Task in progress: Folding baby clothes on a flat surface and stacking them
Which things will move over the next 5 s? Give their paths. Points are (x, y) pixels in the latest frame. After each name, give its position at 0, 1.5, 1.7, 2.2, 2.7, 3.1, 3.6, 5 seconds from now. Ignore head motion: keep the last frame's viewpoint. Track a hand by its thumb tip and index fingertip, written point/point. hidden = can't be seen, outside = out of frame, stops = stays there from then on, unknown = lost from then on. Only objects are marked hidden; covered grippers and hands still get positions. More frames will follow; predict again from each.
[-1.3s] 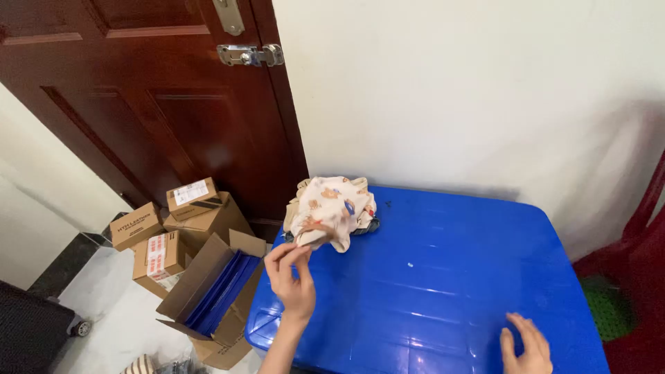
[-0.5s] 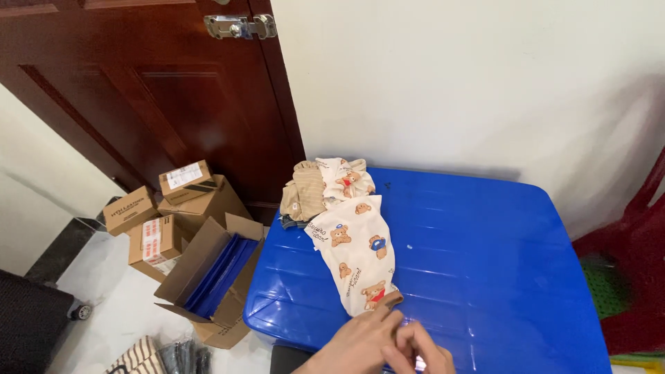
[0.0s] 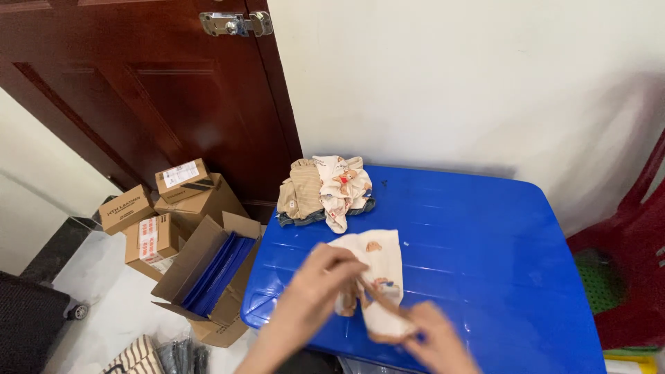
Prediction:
cream teddy-bear print tank top: (374, 275) (414, 366) (424, 293) (413, 297) (411, 296) (411, 284) (466, 178) (415, 276)
left hand: (349, 278)/(362, 265) (295, 279)/(319, 274) (360, 193)/(376, 187) (341, 347)/(339, 340) (351, 362)/(349, 346) (341, 315)/(341, 313) (344, 168)/(354, 170) (377, 243)/(371, 235)

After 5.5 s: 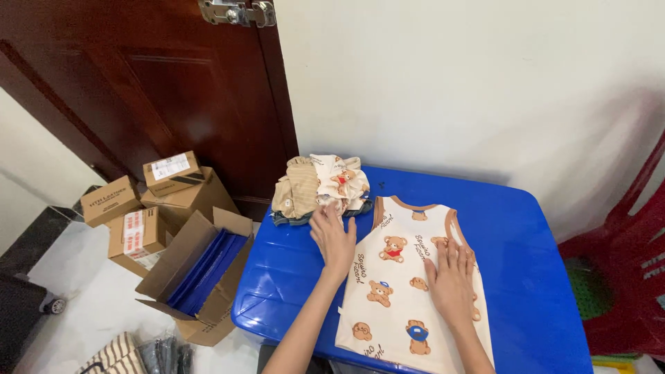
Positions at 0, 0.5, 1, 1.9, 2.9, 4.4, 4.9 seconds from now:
cream teddy-bear print shorts: (340, 182) (339, 175) (296, 216) (272, 194) (281, 240) stops
beige striped baby garment: (297, 188) (297, 188) (324, 170) (308, 176) stops
dark gray striped baby garment: (290, 219) (290, 219) (315, 203) (314, 219) (302, 220) stops
left hand: (353, 220)/(340, 202) (352, 201)/(353, 186) (291, 194)/(288, 190) (294, 203)/(287, 191) (375, 269)/(365, 240) (381, 231)/(378, 227) (380, 226)/(379, 223)
right hand: (428, 261)/(441, 240) (428, 260)/(441, 240) (428, 261)/(440, 241) (427, 263)/(439, 242) (427, 262)/(439, 242) (416, 258)/(425, 240) (417, 257)/(425, 239)

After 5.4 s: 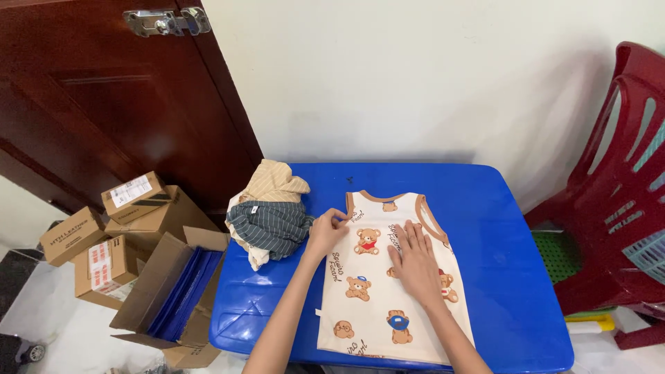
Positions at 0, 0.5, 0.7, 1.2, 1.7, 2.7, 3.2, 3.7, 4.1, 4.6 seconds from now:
left hand: (349, 230)/(345, 219) (349, 231)/(346, 219) (347, 227)/(340, 220) (349, 203)/(352, 196) (391, 224)/(385, 205) (354, 266)/(345, 242) (378, 309)/(366, 277) (409, 353)/(416, 334) (477, 365)/(478, 363) (468, 362)/(475, 353)
right hand: (389, 247)/(396, 228) (389, 247)/(397, 227) (389, 247)/(397, 227) (391, 246)/(397, 225) (397, 236)/(401, 217) (357, 256)/(357, 233) (420, 304)/(423, 273) (475, 294)/(470, 284) (447, 243)/(447, 241) (442, 242)/(442, 243)

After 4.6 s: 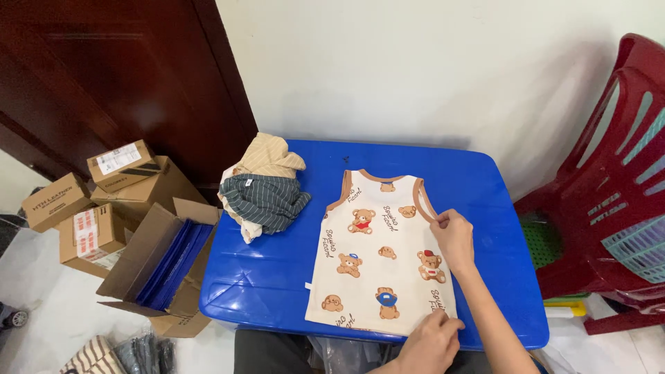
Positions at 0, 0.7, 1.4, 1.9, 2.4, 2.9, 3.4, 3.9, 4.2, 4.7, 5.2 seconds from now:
left hand: (454, 336)/(461, 328) (434, 326)/(436, 329) (443, 337)/(446, 333) (445, 333)/(454, 326) (451, 345)/(459, 335) (455, 344)/(464, 335) (433, 328)/(442, 327) (432, 330)/(437, 329) (428, 332)/(434, 332) (440, 332)/(437, 327) (457, 335)/(445, 297)
right hand: (437, 223)/(437, 224) (424, 232)/(420, 228) (418, 228)/(426, 237) (443, 227)/(445, 230) (433, 231)/(436, 231) (434, 228)/(437, 217) (410, 221)/(415, 219) (423, 221)/(421, 219) (424, 223)/(423, 219) (444, 236)/(436, 229) (425, 226)/(432, 198)

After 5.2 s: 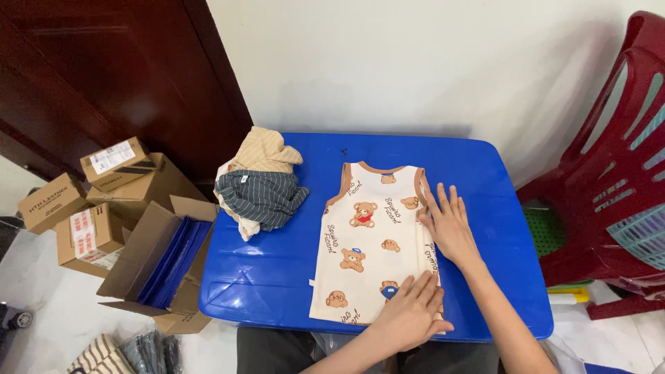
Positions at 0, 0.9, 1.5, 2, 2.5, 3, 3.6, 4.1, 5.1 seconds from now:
left hand: (453, 326)/(440, 288) (441, 296)/(439, 264) (430, 349)/(440, 326) (319, 302)/(307, 284) (316, 300)/(316, 287) (342, 323)/(353, 309) (339, 245)/(341, 231) (359, 297)/(355, 270) (349, 303)/(351, 280)
right hand: (420, 217)/(426, 188) (413, 222)/(430, 175) (414, 221)/(428, 177) (320, 210)/(324, 206) (332, 202)/(333, 195) (347, 209)/(346, 195) (347, 211)/(349, 194) (345, 210)/(346, 196) (367, 250)/(370, 221)

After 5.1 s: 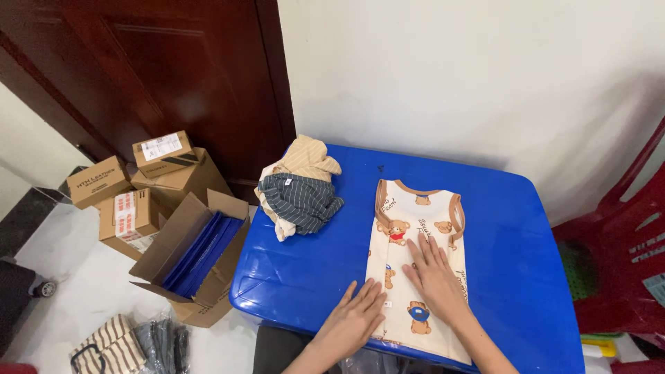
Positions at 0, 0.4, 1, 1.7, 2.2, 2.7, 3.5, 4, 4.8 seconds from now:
cream teddy-bear print shorts: (279, 222) (279, 222) (279, 222) (279, 222) (279, 222) (281, 221) (254, 198) (170, 308) (267, 259)
beige striped baby garment: (309, 159) (309, 159) (309, 159) (309, 159) (309, 159) (309, 159) (326, 163) (313, 156) (287, 148)
dark gray striped baby garment: (301, 202) (301, 202) (301, 202) (301, 202) (301, 202) (301, 202) (308, 194) (311, 192) (306, 184)
left hand: (383, 317)/(386, 293) (379, 318)/(386, 295) (379, 317)/(388, 294) (379, 318)/(386, 305) (278, 212)/(281, 205) (270, 202)/(269, 193) (224, 182)/(239, 174) (153, 282)/(170, 291) (141, 185)/(165, 164)
right hand: (403, 267)/(408, 239) (399, 235)/(413, 212) (395, 211)/(407, 192) (388, 291)/(399, 258) unknown

